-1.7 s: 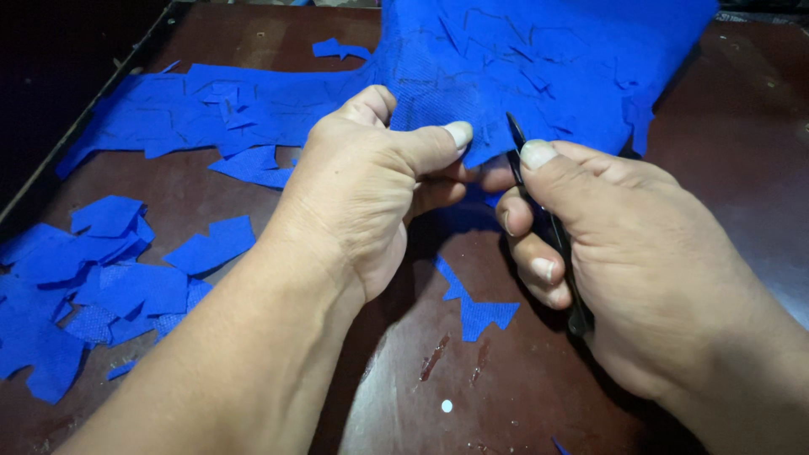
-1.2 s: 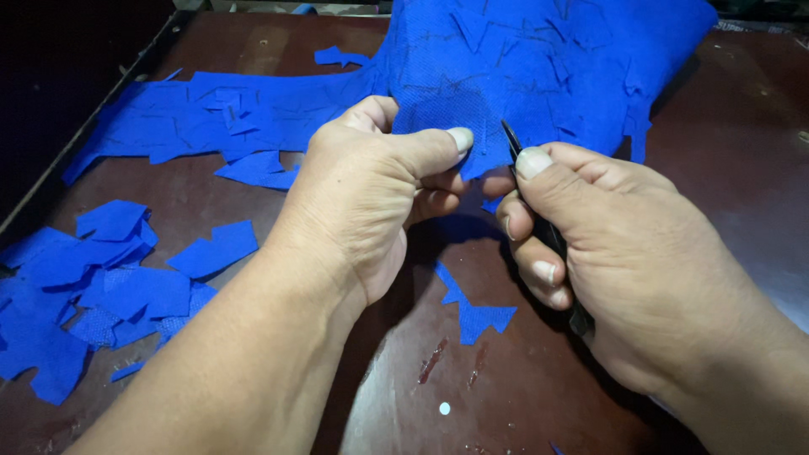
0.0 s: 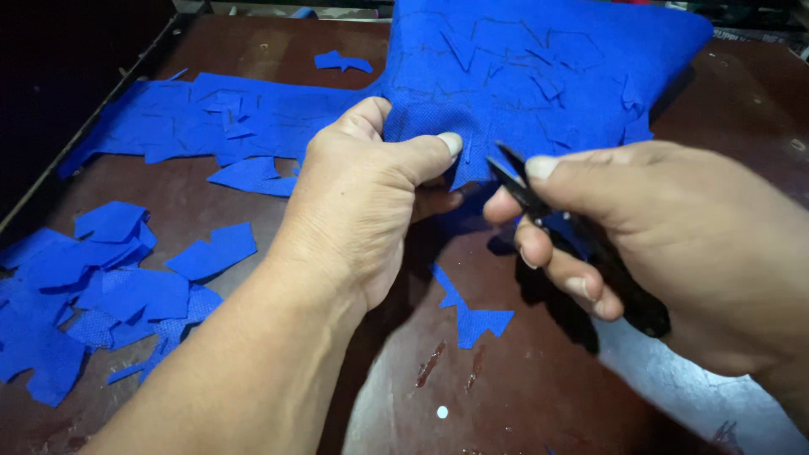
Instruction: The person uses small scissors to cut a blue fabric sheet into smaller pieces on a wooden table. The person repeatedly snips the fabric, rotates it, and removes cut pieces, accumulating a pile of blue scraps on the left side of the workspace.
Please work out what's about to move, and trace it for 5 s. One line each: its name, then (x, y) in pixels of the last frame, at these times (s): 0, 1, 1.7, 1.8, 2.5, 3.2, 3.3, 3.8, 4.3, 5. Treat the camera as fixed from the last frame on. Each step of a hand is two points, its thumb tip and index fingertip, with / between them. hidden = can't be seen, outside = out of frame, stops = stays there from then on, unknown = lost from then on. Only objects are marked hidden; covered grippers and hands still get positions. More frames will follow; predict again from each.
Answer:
small black scissors: (575, 240) (528, 215) (522, 210) (522, 210) (589, 156) (575, 142) (580, 143) (547, 125) (606, 160) (554, 144)
large blue fabric sheet: (480, 82) (481, 81) (480, 81) (480, 81) (474, 72) (455, 78) (455, 79) (453, 106) (487, 117) (459, 122)
left hand: (462, 138)/(440, 105) (464, 141)/(400, 98) (468, 145)/(402, 98) (469, 146)/(409, 96) (459, 125)/(449, 119) (450, 133)/(441, 123) (444, 108)/(434, 117) (441, 131)/(439, 121) (455, 128)/(450, 115) (424, 105)/(431, 117)
right hand: (532, 163)/(491, 218) (501, 148)/(496, 194) (495, 144)/(491, 189) (495, 144)/(491, 188) (527, 104)/(501, 162) (511, 116)/(499, 174) (516, 116)/(510, 175) (525, 80)/(511, 125) (605, 99)/(573, 132) (528, 74)/(491, 105)

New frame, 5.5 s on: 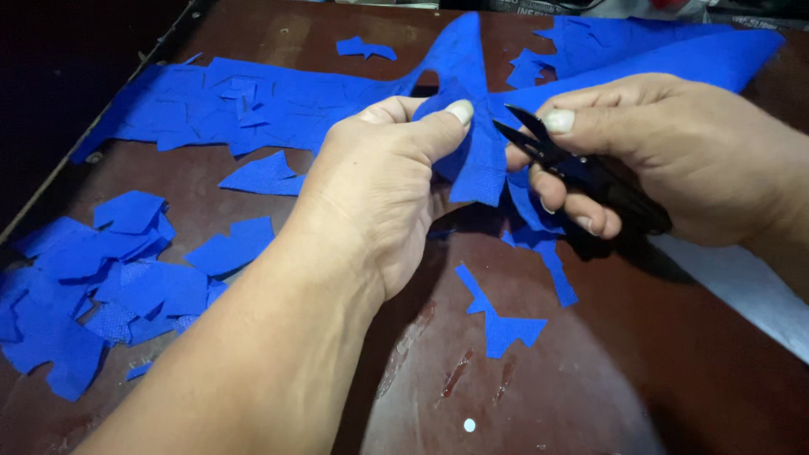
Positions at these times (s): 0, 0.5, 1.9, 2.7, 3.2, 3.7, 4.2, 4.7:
small black scissors: (582, 173) (610, 169) (606, 161) (588, 143) (590, 146) (582, 147) (571, 145) (561, 146)
large blue fabric sheet: (487, 107) (488, 95) (472, 84) (471, 73) stops
left hand: (473, 104)/(468, 112) (454, 92)/(457, 106) (485, 145)/(464, 92) (494, 153)/(479, 123) (499, 158)/(470, 124) (497, 164)/(472, 127) (500, 167)/(474, 131) (505, 173)/(467, 123)
right hand: (541, 124)/(517, 167) (547, 124)/(534, 185) (549, 116)/(524, 177) (519, 120)/(522, 170) (523, 126)/(530, 176) (510, 126)/(562, 182) (500, 127)/(555, 183) (496, 136)/(545, 180)

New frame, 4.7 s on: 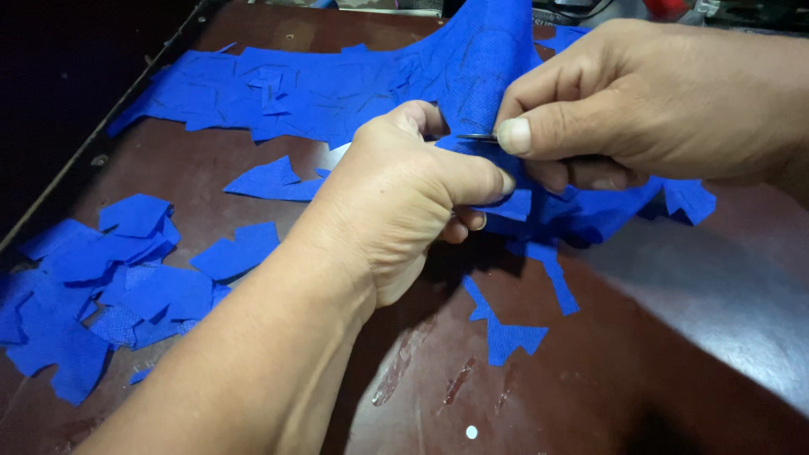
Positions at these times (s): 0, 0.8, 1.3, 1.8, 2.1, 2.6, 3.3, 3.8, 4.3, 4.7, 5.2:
small black scissors: (562, 154) (568, 134) (601, 184) (609, 195) (648, 184) (632, 189) (597, 212) (606, 208) (614, 211) (607, 204) (606, 204)
large blue fabric sheet: (474, 82) (567, 127) stops
small blue fabric piece: hidden (497, 175) (506, 178) (532, 207) (567, 174) (511, 124) (608, 40) (517, 116) (526, 129) (532, 131) (538, 137)
left hand: (507, 180)/(470, 130) (509, 188)/(480, 128) (515, 191)/(495, 132) (530, 196)/(513, 142) (520, 93)/(495, 148) (514, 133)/(505, 160) (588, 24)/(566, 70) (513, 120)/(506, 133) (523, 135)/(524, 142) (529, 136)/(529, 148) (539, 145)/(530, 158)
right hand: (498, 143)/(547, 187) (505, 103)/(513, 157) (540, 137)/(540, 156) (545, 143)/(573, 174) (582, 156)/(583, 152) (610, 86)/(554, 144) (568, 145)/(565, 159) (592, 143)/(552, 156) (597, 136)/(559, 166) (587, 137)/(576, 175) (588, 140)/(583, 172)

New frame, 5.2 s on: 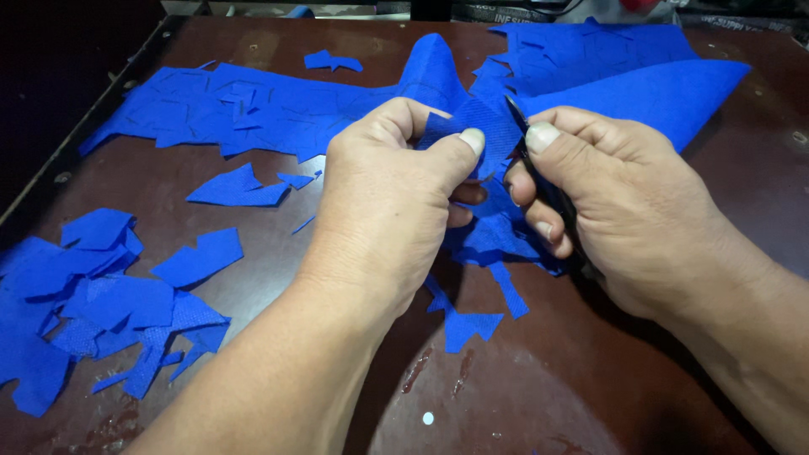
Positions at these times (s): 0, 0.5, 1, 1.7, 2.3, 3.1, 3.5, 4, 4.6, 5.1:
small black scissors: (549, 190) (550, 189) (555, 187) (579, 159) (549, 193) (534, 207) (535, 205) (535, 208) (535, 210) (541, 201)
small blue fabric piece: (475, 129) (483, 134) (485, 137) (487, 143) (435, 101) (430, 99) (435, 104) (430, 95) (429, 92) (431, 99)
left hand: (478, 136)/(469, 150) (482, 143)/(472, 154) (481, 147)/(474, 160) (468, 137)/(481, 135) (444, 119)/(430, 126) (452, 131)/(434, 124) (458, 125)/(435, 124) (454, 122)/(428, 122) (455, 124)/(431, 123) (458, 127)/(438, 130)
right hand: (528, 130)/(526, 161) (529, 130)/(529, 161) (530, 126)/(526, 146) (517, 155)/(529, 130) (529, 127)/(485, 140) (510, 140)/(465, 178) (513, 135)/(477, 170) (507, 143)/(472, 185) (508, 143)/(474, 191) (520, 138)/(483, 172)

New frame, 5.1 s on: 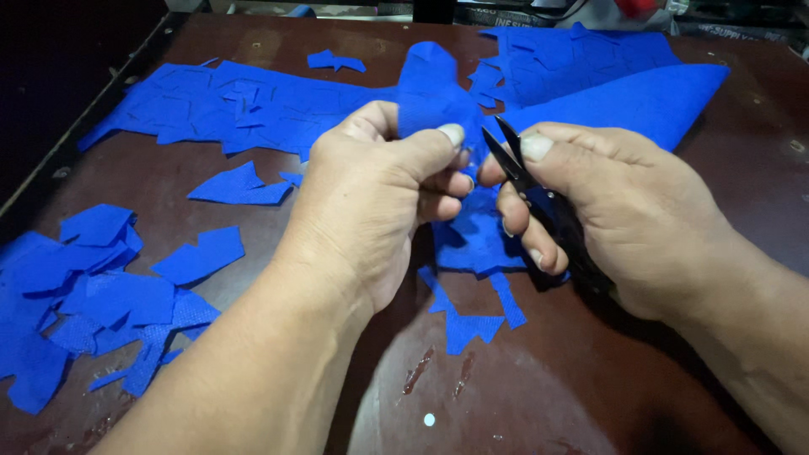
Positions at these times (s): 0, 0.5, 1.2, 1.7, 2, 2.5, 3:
left hand: (463, 129)/(442, 132) (458, 136)/(430, 129) (467, 122)/(441, 128) (468, 151)/(442, 143) (471, 150)/(439, 151) (467, 143)/(442, 139) (462, 138)/(446, 133)
right hand: (523, 141)/(486, 174) (518, 142)/(468, 178) (514, 144)/(473, 187) (514, 135)/(486, 175) stops

